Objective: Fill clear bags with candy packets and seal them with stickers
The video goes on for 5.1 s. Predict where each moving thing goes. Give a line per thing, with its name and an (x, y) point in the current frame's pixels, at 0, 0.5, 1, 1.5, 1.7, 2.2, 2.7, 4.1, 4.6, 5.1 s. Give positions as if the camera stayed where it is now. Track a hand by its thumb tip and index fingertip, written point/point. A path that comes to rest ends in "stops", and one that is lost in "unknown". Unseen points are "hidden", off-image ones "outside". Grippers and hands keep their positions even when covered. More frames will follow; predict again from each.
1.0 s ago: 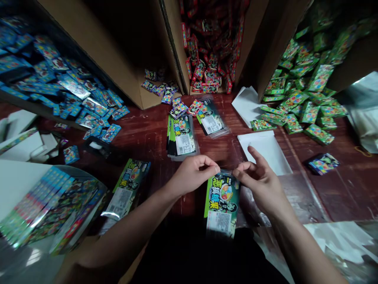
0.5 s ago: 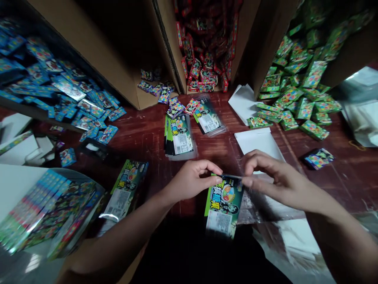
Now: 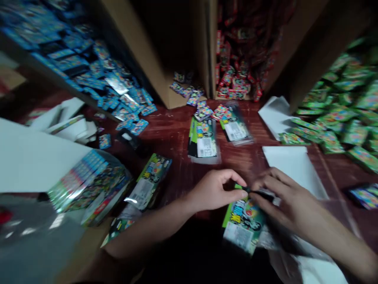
clear bag with green printed card: (244, 223) (148, 174) (152, 171) stops
clear bag with green printed card: (205, 140) (202, 139) (215, 178) (234, 189) (230, 195) (228, 176) (210, 168) stops
blue candy packet: hidden hidden hidden hidden hidden hidden hidden (148, 118) (271, 198) (260, 200)
red candy packet: (221, 112) (221, 112) (221, 112) (221, 112) (221, 112) (221, 112) (221, 112) (271, 191) (312, 211) (270, 200)
purple candy packet: (204, 113) (204, 113) (204, 113) (204, 113) (204, 113) (204, 113) (204, 113) (290, 188) (344, 221) (291, 195)
left hand: (248, 198)/(247, 188) (149, 148)/(151, 140) (220, 168)/(220, 160) (239, 188)/(249, 178) (243, 198)/(249, 186) (230, 162)/(229, 161) (151, 131)/(148, 121) (153, 114)/(156, 112) (289, 218)/(286, 187) (274, 216)/(276, 178)
right hand: (256, 197)/(253, 188) (202, 170)/(202, 148) (226, 215)/(217, 195) (246, 175)/(247, 162) (251, 181)/(251, 181) (237, 169)/(235, 169) (217, 141)/(214, 125) (272, 192)/(279, 180) (335, 225)/(367, 212) (274, 210)/(300, 196)

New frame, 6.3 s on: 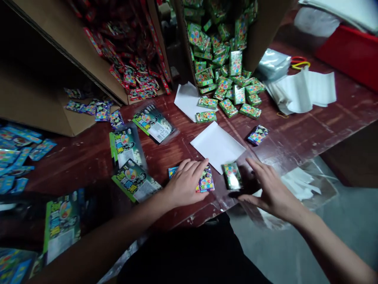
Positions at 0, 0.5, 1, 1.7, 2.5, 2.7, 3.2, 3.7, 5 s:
clear bag with green printed card: (136, 183) (143, 190) (139, 217) (138, 220) (138, 220) (140, 219) (148, 212) (149, 209) (157, 207)
blue candy packet: (174, 172) (174, 172) (174, 172) (177, 185) (171, 184) (171, 189) (172, 194) (175, 199) (178, 203)
red candy packet: (198, 185) (192, 182) (192, 182) (193, 186) (191, 185) hidden hidden hidden (195, 196)
green candy packet: (232, 176) (242, 174) (231, 199) (216, 180) stops
left hand: (210, 192)/(211, 160) (137, 214)/(160, 188) (144, 235)/(158, 201) (174, 207)/(172, 170) (167, 200)/(160, 170) (145, 242)/(148, 198) (153, 230)/(145, 195) (156, 223)/(148, 193) (165, 226)/(161, 191)
right hand: (239, 198)/(244, 163) (242, 174)/(251, 166) (232, 212)/(224, 188) (188, 213)/(178, 172) (184, 216)/(178, 172) (170, 201)/(166, 176) (174, 208)/(167, 183) (181, 209)/(172, 191) (193, 214)/(182, 190)

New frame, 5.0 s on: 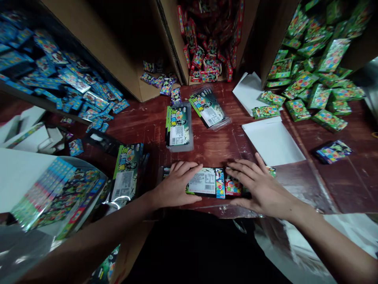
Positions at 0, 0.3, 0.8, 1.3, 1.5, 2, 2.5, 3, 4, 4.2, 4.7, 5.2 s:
clear bag with green printed card: (193, 180) (193, 174) (191, 173) (185, 177) (184, 177) (187, 181) (193, 175) (197, 177) (211, 181) (208, 177) (207, 177) (216, 172)
red candy packet: (233, 185) (232, 186) (232, 190) (212, 190) (212, 187) (219, 187) hidden hidden hidden hidden hidden hidden
green candy packet: (271, 172) (271, 172) (271, 172) (271, 172) (271, 172) (271, 172) (271, 172) (271, 172) (250, 187) (244, 182) (245, 180) hidden
left hand: (199, 198)/(203, 167) (200, 192)/(199, 160) (197, 188)/(201, 161) (188, 193)/(195, 165) (189, 193)/(195, 166) (191, 198)/(198, 168) (196, 193)/(202, 164) (199, 196)/(209, 165) (212, 198)/(223, 169) (211, 193)/(220, 167) (209, 195)/(217, 164) (228, 181)/(215, 147)
right hand: (233, 199)/(226, 172) (233, 187)/(227, 169) (232, 203)/(232, 174) (216, 200)/(216, 171) (215, 199)/(216, 167) (218, 201)/(214, 174) (230, 203)/(228, 171) (234, 197)/(224, 173) (250, 205)/(243, 187) (244, 197)/(236, 183) (243, 198)/(234, 179) (240, 174)/(238, 157)

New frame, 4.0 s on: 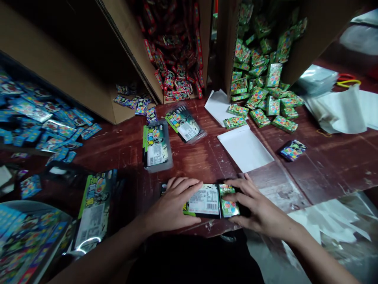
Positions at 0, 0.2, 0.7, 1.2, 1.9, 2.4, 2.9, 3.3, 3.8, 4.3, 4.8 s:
clear bag with green printed card: (193, 200) (190, 196) (188, 197) (194, 190) (198, 188) (196, 178) (203, 165) stops
white sticker sheet: (245, 148) (245, 148) (245, 148) (245, 148) (245, 148) (245, 148) (239, 151) (238, 151) (229, 147) (234, 152) (236, 156)
green candy packet: (229, 200) (223, 197) (219, 196) hidden hidden hidden hidden hidden hidden hidden hidden
left hand: (197, 219)/(204, 185) (196, 213)/(201, 183) (193, 216)/(197, 180) (209, 197)/(192, 163) (191, 162)/(193, 164) (196, 158)/(195, 162) (196, 162)/(196, 164) (219, 134)/(215, 116) (222, 126)/(220, 124) (228, 131)/(223, 136) (229, 134)/(223, 139)
right hand: (234, 218)/(225, 201) (227, 212)/(218, 198) (225, 213)/(214, 194) (219, 188)/(215, 170) (216, 169)/(215, 166) (207, 157)/(209, 163) (230, 131)/(223, 129) (230, 128)/(229, 122) (242, 124)/(241, 126) (255, 132)/(253, 133) (257, 132)/(255, 117)

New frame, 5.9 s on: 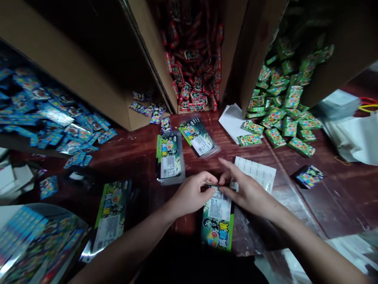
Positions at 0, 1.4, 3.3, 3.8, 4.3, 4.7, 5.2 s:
clear bag with green printed card: (217, 218) (218, 234) (168, 251) (95, 231) stops
clear bag with green printed card: (170, 157) (170, 157) (170, 157) (169, 159) (174, 206) (193, 211) (187, 206)
left hand: (214, 191)/(218, 185) (212, 211)/(210, 198) (167, 223)/(168, 203) (110, 245)/(109, 224) (162, 197)/(172, 194) (198, 209)/(198, 211) (187, 214)/(188, 199)
right hand: (224, 189)/(220, 159) (233, 210)/(248, 184) unknown

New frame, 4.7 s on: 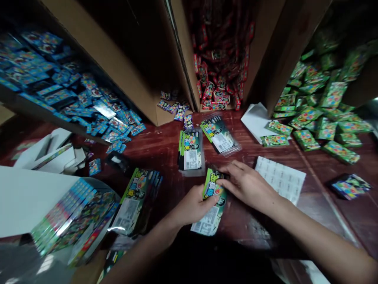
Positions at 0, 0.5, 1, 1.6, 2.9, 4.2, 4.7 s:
clear bag with green printed card: (211, 202) (207, 195) (213, 186) (195, 178) (186, 160) stops
green candy packet: (275, 140) (275, 140) (275, 140) (275, 140) (275, 140) (267, 214) (262, 217)
blue candy packet: hidden hidden hidden hidden (152, 121) (227, 195) (227, 196)
purple candy packet: hidden hidden hidden hidden (233, 169) (249, 180) (245, 207)
left hand: (219, 198)/(218, 200) (210, 199)/(210, 187) (205, 176)/(208, 171) (170, 168)/(156, 153) (158, 122)/(161, 117) (251, 195)/(260, 170) (223, 210)/(246, 186)
right hand: (221, 180)/(220, 173) (222, 176)/(220, 165) (212, 174)/(213, 175) (191, 163)/(196, 156) (241, 173)/(239, 144) (287, 218)/(280, 203) (268, 234)/(270, 200)

